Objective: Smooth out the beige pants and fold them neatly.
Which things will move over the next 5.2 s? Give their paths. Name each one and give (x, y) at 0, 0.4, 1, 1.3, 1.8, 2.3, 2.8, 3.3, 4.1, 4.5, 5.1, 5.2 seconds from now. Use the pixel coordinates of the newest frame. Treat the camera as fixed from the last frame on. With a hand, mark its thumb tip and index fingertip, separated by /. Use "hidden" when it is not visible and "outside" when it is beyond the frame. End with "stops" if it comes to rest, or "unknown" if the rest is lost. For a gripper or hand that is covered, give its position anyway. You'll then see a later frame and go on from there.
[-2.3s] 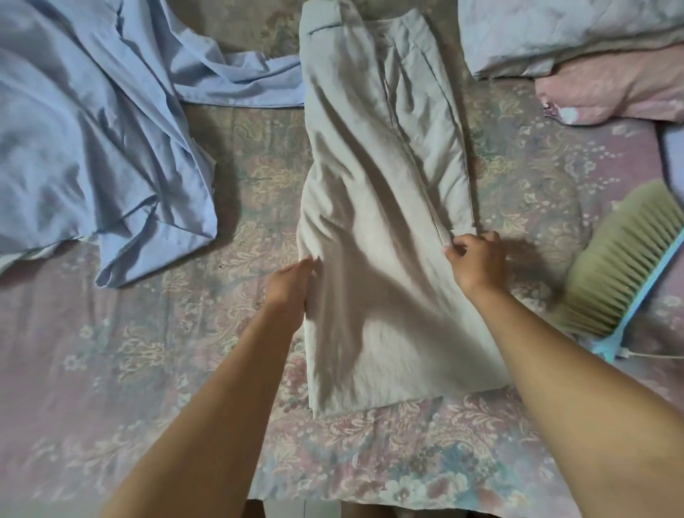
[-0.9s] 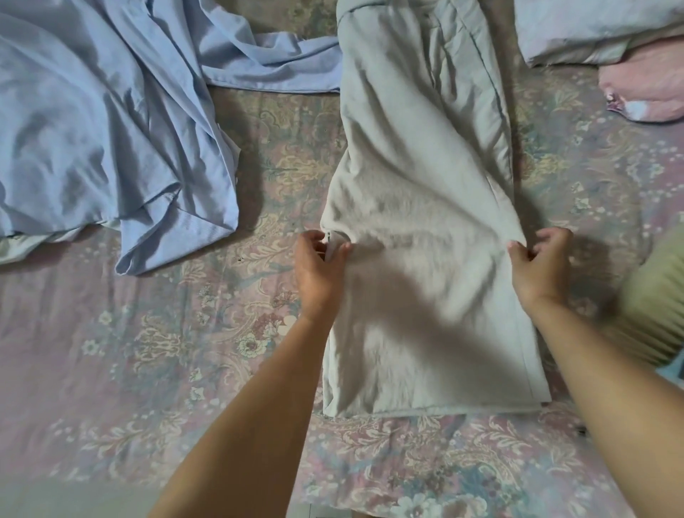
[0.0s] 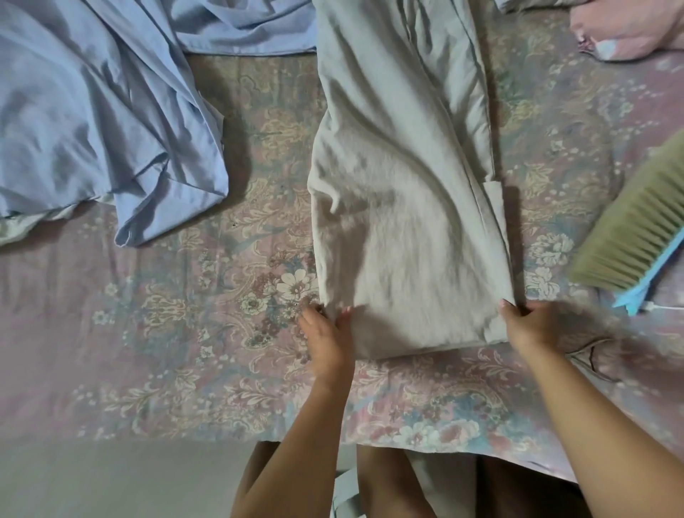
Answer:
beige pants: (406, 176) (372, 195) (368, 189) (377, 192) (375, 178) (399, 173) (400, 185) (379, 192) (373, 183) outside hidden hidden
left hand: (340, 308)/(330, 313) (279, 321)/(269, 324) (370, 250)/(364, 224) (416, 94)/(399, 57) outside (481, 27)/(469, 42) (455, 110)/(461, 77) (286, 389)/(308, 354) (245, 336)/(248, 351) outside unknown
right hand: (501, 299)/(509, 316) (440, 343)/(448, 355) (402, 264)/(422, 238) (418, 222)/(428, 225) (428, 220)/(434, 235) (456, 233)/(454, 242) (423, 224)/(448, 205) (378, 369)/(368, 344) (471, 407)/(441, 373) outside unknown

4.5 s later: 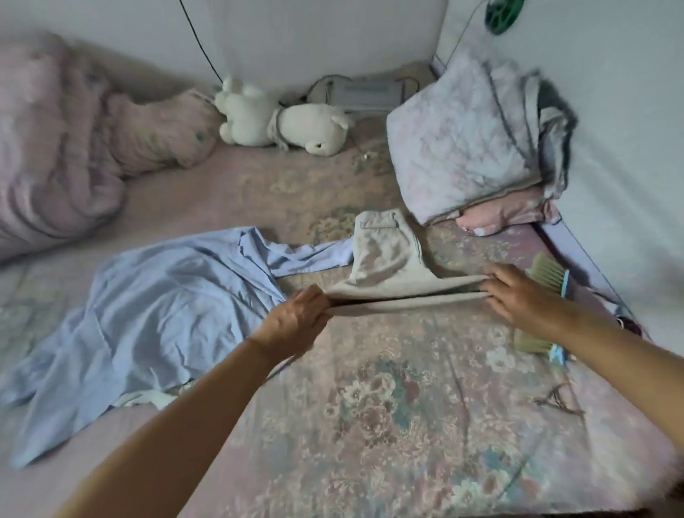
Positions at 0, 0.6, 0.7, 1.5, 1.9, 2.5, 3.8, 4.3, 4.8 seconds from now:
beige pants: (390, 272) (429, 121) (430, 132) (385, 33) outside (353, 26) (318, 103) (349, 311) (366, 382)
left hand: (326, 309)/(324, 309) outside outside unknown
right hand: (487, 295)/(483, 291) outside outside unknown

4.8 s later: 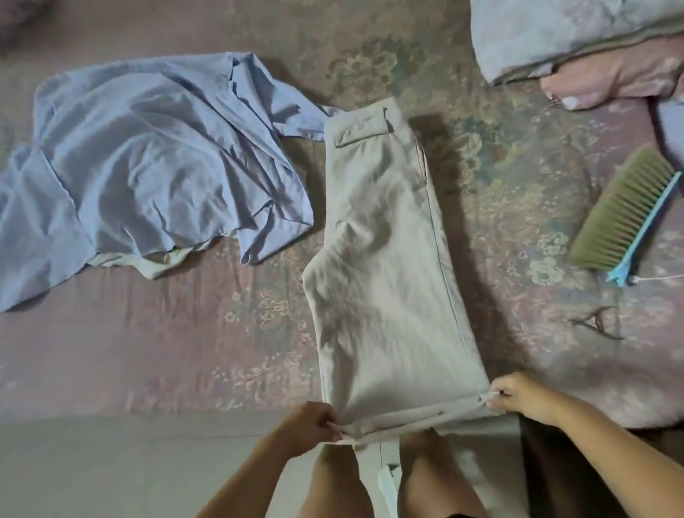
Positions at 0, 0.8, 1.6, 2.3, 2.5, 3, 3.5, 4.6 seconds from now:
beige pants: (385, 278) (387, 263) (384, 263) (398, 308) (391, 278) (380, 259) (373, 251) (373, 255)
left hand: (332, 440)/(337, 432) (328, 303)/(321, 300) (370, 346)/(363, 316) (353, 379)/(362, 379) (324, 263)/(321, 257) (307, 256)/(312, 268) (293, 250)/(300, 256) (319, 271)/(320, 276)
right hand: (485, 410)/(495, 412) (450, 284)/(457, 288) (423, 324)/(425, 296) (474, 361)/(463, 361) (437, 225)/(434, 220) (427, 208)/(433, 221) (415, 192)/(415, 193) (386, 277)/(392, 257)

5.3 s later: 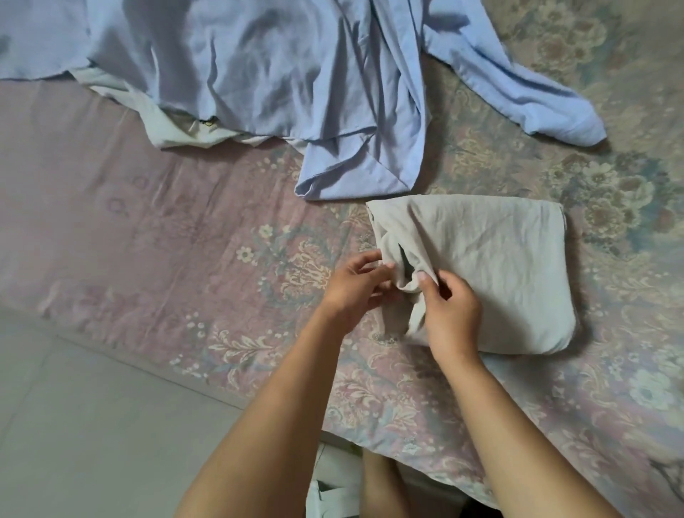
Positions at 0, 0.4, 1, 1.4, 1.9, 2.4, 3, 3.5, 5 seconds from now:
beige pants: (476, 274) (477, 272) (476, 273) (475, 273) (477, 274) (472, 276) (459, 275) (436, 267) outside
left hand: (395, 269)/(393, 260) (413, 265)/(416, 264) (397, 243)/(406, 260) (402, 245)/(411, 252) (418, 219)/(410, 241) (404, 205)/(391, 223) (432, 262)/(436, 224) (449, 369)/(463, 307) unknown
right hand: (422, 274)/(426, 271) (428, 270)/(426, 269) (418, 279)/(427, 270) (418, 289)/(428, 276) (422, 291)/(425, 279) (400, 318)/(391, 292) (434, 314)/(447, 280) (478, 382)/(481, 304) unknown

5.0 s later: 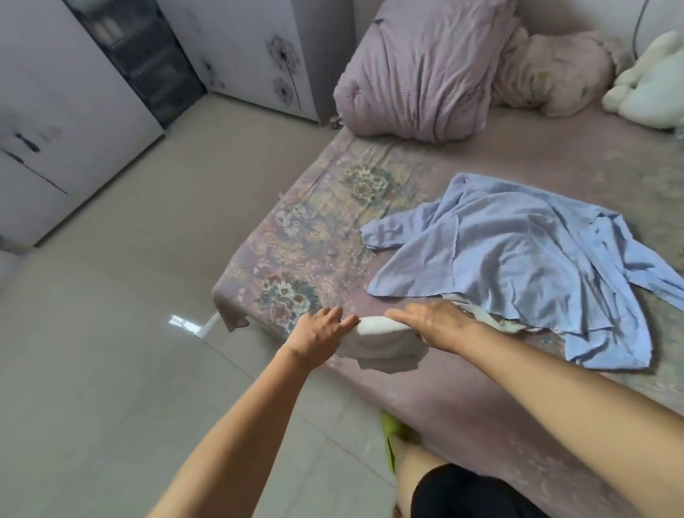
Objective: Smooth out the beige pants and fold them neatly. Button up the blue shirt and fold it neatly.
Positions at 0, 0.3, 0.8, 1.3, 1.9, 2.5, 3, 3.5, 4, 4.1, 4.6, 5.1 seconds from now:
beige pants: (383, 342) (334, 290) (315, 248) (303, 291) (294, 271) (294, 271) (294, 271) (294, 271) (294, 271) (294, 271) hidden hidden
blue button-up shirt: (524, 256) (524, 256) (524, 256) (524, 256) (524, 256) (524, 256) (524, 256) (502, 266) (538, 237) (557, 225) (651, 192) outside
left hand: (319, 359)/(343, 327) (278, 281)/(302, 260) (253, 255)/(276, 239) (262, 293)/(279, 273) (305, 280)/(308, 276) (499, 282)/(497, 269) (530, 255)/(524, 236) (526, 257)/(523, 240) (548, 213)/(547, 194) (567, 180)/(566, 155) (643, 77)/(651, 69) outside
right hand: (417, 316)/(383, 304) (356, 254)/(325, 248) (321, 272)/(303, 247) (274, 308)/(289, 291) (344, 294)/(356, 282) (542, 302)/(543, 283) (555, 244)/(556, 233) (565, 204)/(564, 201) (630, 163)/(628, 161) (655, 143)/(649, 142) outside unknown

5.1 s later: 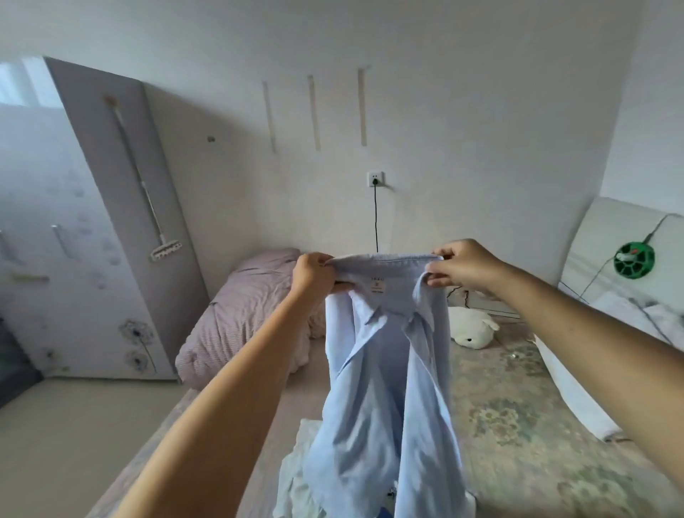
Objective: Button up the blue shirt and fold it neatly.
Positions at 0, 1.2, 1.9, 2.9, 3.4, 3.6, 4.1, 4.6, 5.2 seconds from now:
blue button-up shirt: (385, 395) (438, 414) (435, 403) (533, 488) outside outside outside (487, 510) (478, 515)
left hand: (329, 276)/(341, 272) (362, 215)/(341, 225) (348, 209)/(322, 224) (382, 259)/(353, 278) (426, 346)/(384, 365) (441, 349)/(405, 361) (452, 420)/(438, 428) (435, 411)/(426, 416) (459, 461)/(448, 442)
right hand: (429, 270)/(430, 267) (477, 222)/(485, 226) (467, 205)/(496, 216) (537, 259)/(564, 269) (637, 366)/outside (632, 368)/outside (525, 424)/(553, 431) (489, 416)/(500, 422) (479, 455)/(475, 442)

